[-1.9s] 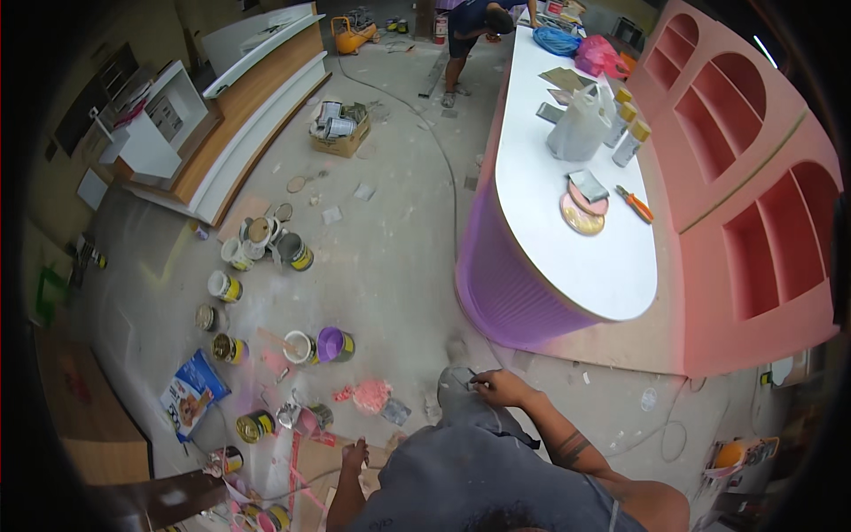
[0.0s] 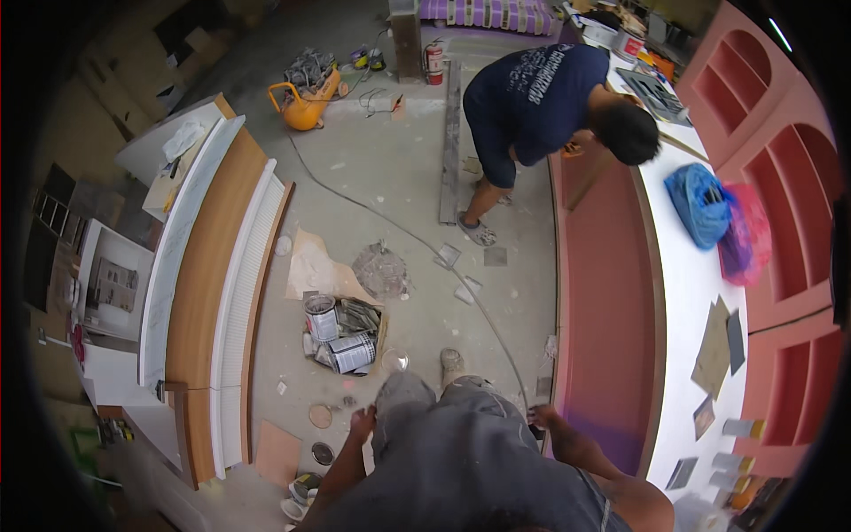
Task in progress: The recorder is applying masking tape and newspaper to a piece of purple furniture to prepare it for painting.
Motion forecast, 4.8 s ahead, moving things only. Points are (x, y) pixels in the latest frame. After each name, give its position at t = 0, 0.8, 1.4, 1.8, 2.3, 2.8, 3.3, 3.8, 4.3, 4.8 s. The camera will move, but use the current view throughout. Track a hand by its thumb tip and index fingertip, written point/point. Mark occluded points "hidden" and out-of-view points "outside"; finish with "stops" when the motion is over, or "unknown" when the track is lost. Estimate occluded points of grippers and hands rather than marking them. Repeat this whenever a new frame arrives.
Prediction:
roll of masking tape: hidden hidden hidden hidden hidden hidden hidden (504, 16) (554, 6) (579, 16)
left hand: (371, 404)/(371, 414) (334, 269)/(340, 278) (330, 189)/(329, 201) (347, 131)/(347, 138) (388, 88)/(384, 94) (432, 45)/(430, 47) (453, 43)/(450, 46) (506, 14)/(504, 17) (554, 5)/(555, 8) (520, 4)/(519, 7)
right hand: (525, 403)/(520, 407) (470, 149)/(472, 144) (446, 154)/(452, 158) (440, 151)/(444, 158) (476, 108)/(474, 114) (477, 119)/(474, 122) (541, 61)/(539, 64) (528, 17)/(527, 20) (553, 4)/(553, 7) (582, 34)/(582, 38)

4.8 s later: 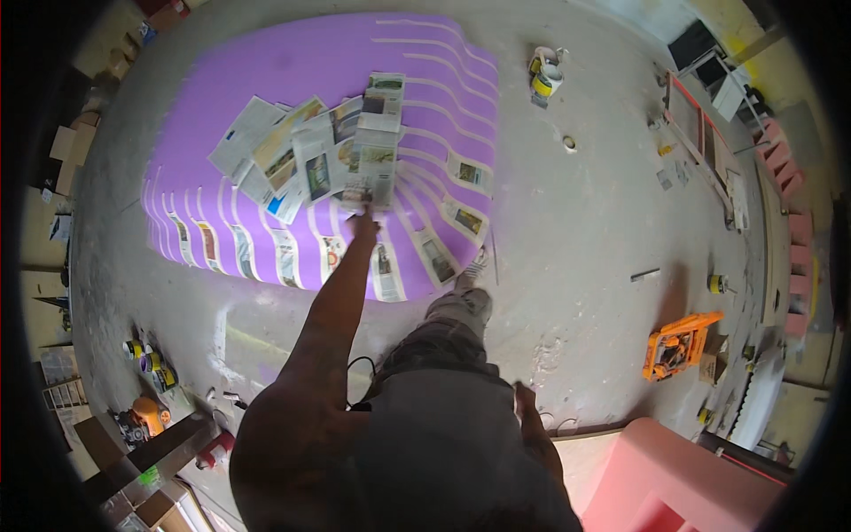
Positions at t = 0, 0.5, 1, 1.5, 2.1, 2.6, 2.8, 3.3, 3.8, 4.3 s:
roll of masking tape: (522, 375) (610, 345) (639, 207) (566, 142) (561, 133) (574, 83) (573, 73) (585, 66) (587, 55) (588, 47)
folded newspaper strip: (376, 144) (412, 133) (610, 34) (651, 4) (665, 107) (641, 137) (646, 138) (646, 142) (654, 142) (658, 141)
left hand: (368, 200)/(366, 207) (361, 197)/(354, 206) (518, 77)/(516, 63) (567, 78)/(553, 68) (686, 206)/(675, 219) (646, 232)/(651, 256) (650, 242)/(654, 257) (649, 232)/(642, 235) (654, 245)/(646, 250) (657, 256)/(649, 258)
right hand: (515, 380)/(509, 386) (604, 338)/(603, 344) (634, 195)/(635, 200) (566, 145)/(550, 142) (571, 133)/(558, 142) (578, 92)/(573, 94) (578, 85)/(574, 83) (599, 80)/(592, 82) (600, 72)/(589, 72) (600, 69)/(593, 67)

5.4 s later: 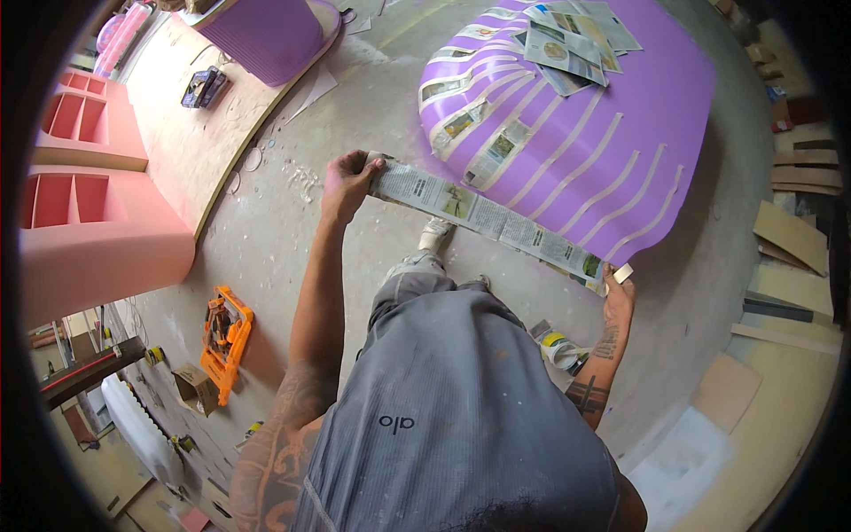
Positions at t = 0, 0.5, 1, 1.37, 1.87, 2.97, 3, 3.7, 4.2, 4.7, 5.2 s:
roll of masking tape: (622, 274) (624, 276) (620, 268) (625, 272) (542, 189) (511, 191) (513, 196) (575, 291) (560, 226) (559, 239) (546, 246)
folded newspaper strip: (485, 218) (487, 222) (481, 220) (465, 224) (508, 250) (455, 207) (452, 204) (468, 206) (525, 251) (516, 249) (513, 227)
left hand: (383, 159)/(382, 163) (387, 169)/(384, 167) (370, 164)/(371, 165) (366, 157)/(367, 157) (475, 181)/(483, 176) (428, 155)/(439, 154) (416, 147)/(429, 145) (380, 85)/(401, 79) (520, 191)/(530, 189) (526, 197)/(538, 195) (502, 234)/(502, 197)
right hand: (606, 265)/(606, 265) (608, 267)/(608, 266) (602, 263)/(602, 262) (603, 266)/(604, 264) (504, 201)/(510, 174) (480, 210)/(482, 206) (482, 214)/(486, 211) (557, 283)/(557, 285) (525, 233)/(531, 217) (529, 241)/(531, 238) (522, 240)/(526, 243)

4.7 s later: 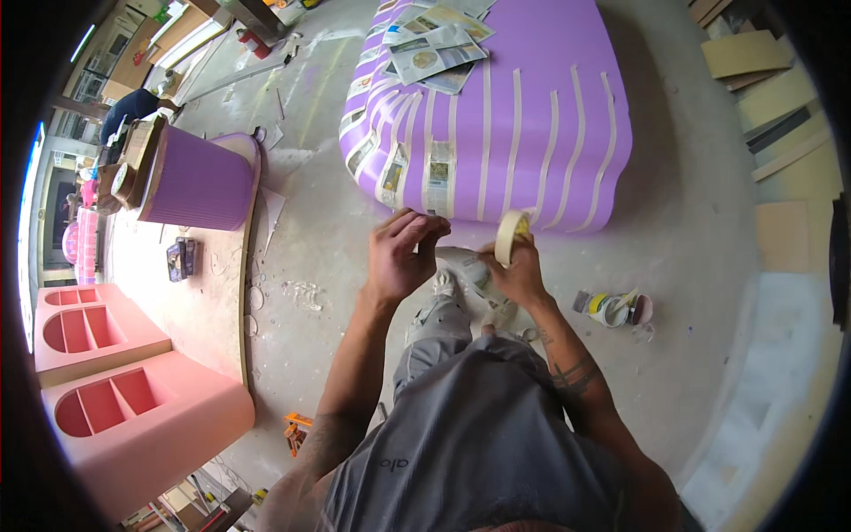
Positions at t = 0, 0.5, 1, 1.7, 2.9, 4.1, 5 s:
roll of masking tape: (511, 237) (519, 240) (512, 235) (516, 201) (511, 213) (483, 233) (489, 233)
folded newspaper strip: (468, 277) (480, 242) (487, 224) (498, 187) (495, 190) (491, 181) (491, 179)
left hand: (438, 232)/(445, 226) (471, 256)/(455, 223) (486, 214)/(486, 210) (500, 159)/(496, 155) (498, 174)/(500, 155) stops
right hand: (484, 256)/(485, 253) (494, 249)/(500, 249) (494, 237)/(499, 236) (501, 200)/(504, 200) (496, 215)/(505, 202) (488, 219)/(488, 220) (488, 223)/(491, 220)

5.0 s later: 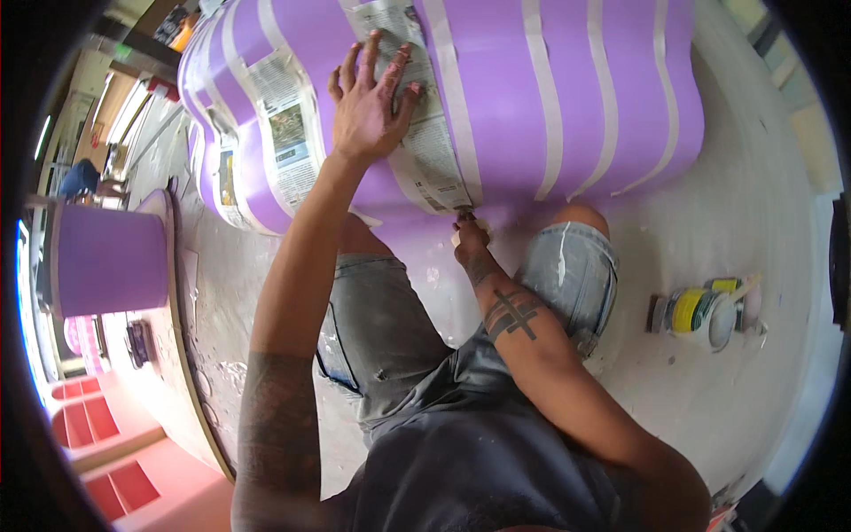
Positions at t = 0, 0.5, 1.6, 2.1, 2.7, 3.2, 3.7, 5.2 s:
roll of masking tape: (467, 234) hidden (472, 233) (471, 236) (464, 224) (461, 226) (458, 224) (516, 201)
folded newspaper strip: (425, 126) (406, 106) (398, 78) (407, 94) (415, 110) (412, 124) hidden (401, 87)
right hand: (459, 217)/(463, 211) (443, 224)/(447, 221) (454, 232)/(458, 226) (443, 224)/(442, 224) (438, 205)/(443, 209) (434, 214)/(439, 216) (434, 214)/(437, 215) (489, 226)/(492, 220)

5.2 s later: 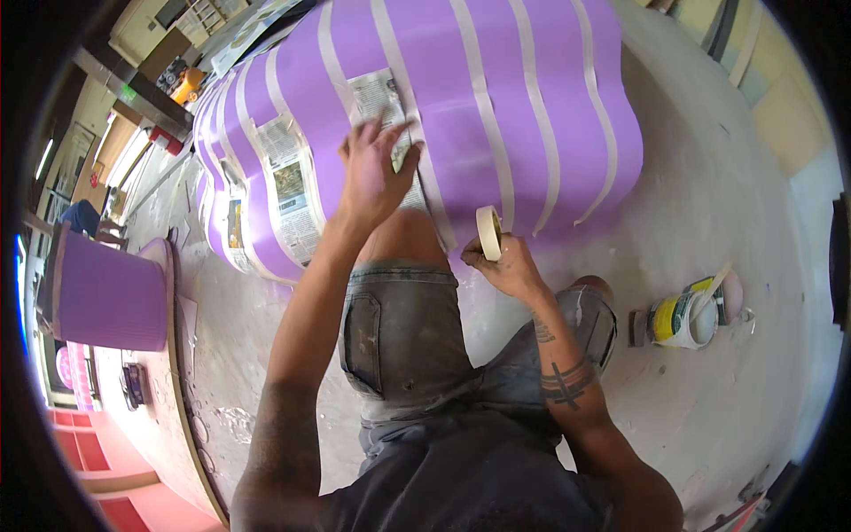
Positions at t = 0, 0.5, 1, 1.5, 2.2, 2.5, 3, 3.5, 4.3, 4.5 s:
roll of masking tape: (489, 233) (479, 249) (463, 255) (454, 239) (446, 207) (443, 203) (442, 203) (444, 204) (437, 202) (435, 201)
left hand: (416, 144)/(413, 110) (471, 195)/(483, 191) (454, 187)/(454, 195) (385, 80)/(385, 85) (390, 74)/(389, 68) (390, 77)/(389, 69) (394, 77)/(391, 70) (395, 73)/(364, 52) (403, 82)/(387, 63) (410, 94)/(406, 69)
right hand: (467, 256)/(470, 251) (477, 274)/(471, 271) (455, 288)/(454, 282) (442, 250)/(447, 255) (436, 206)/(435, 219) (433, 203)/(435, 215) (433, 201)/(435, 213) (431, 202)/(433, 213) (424, 202)/(425, 210) (423, 201)/(421, 211)

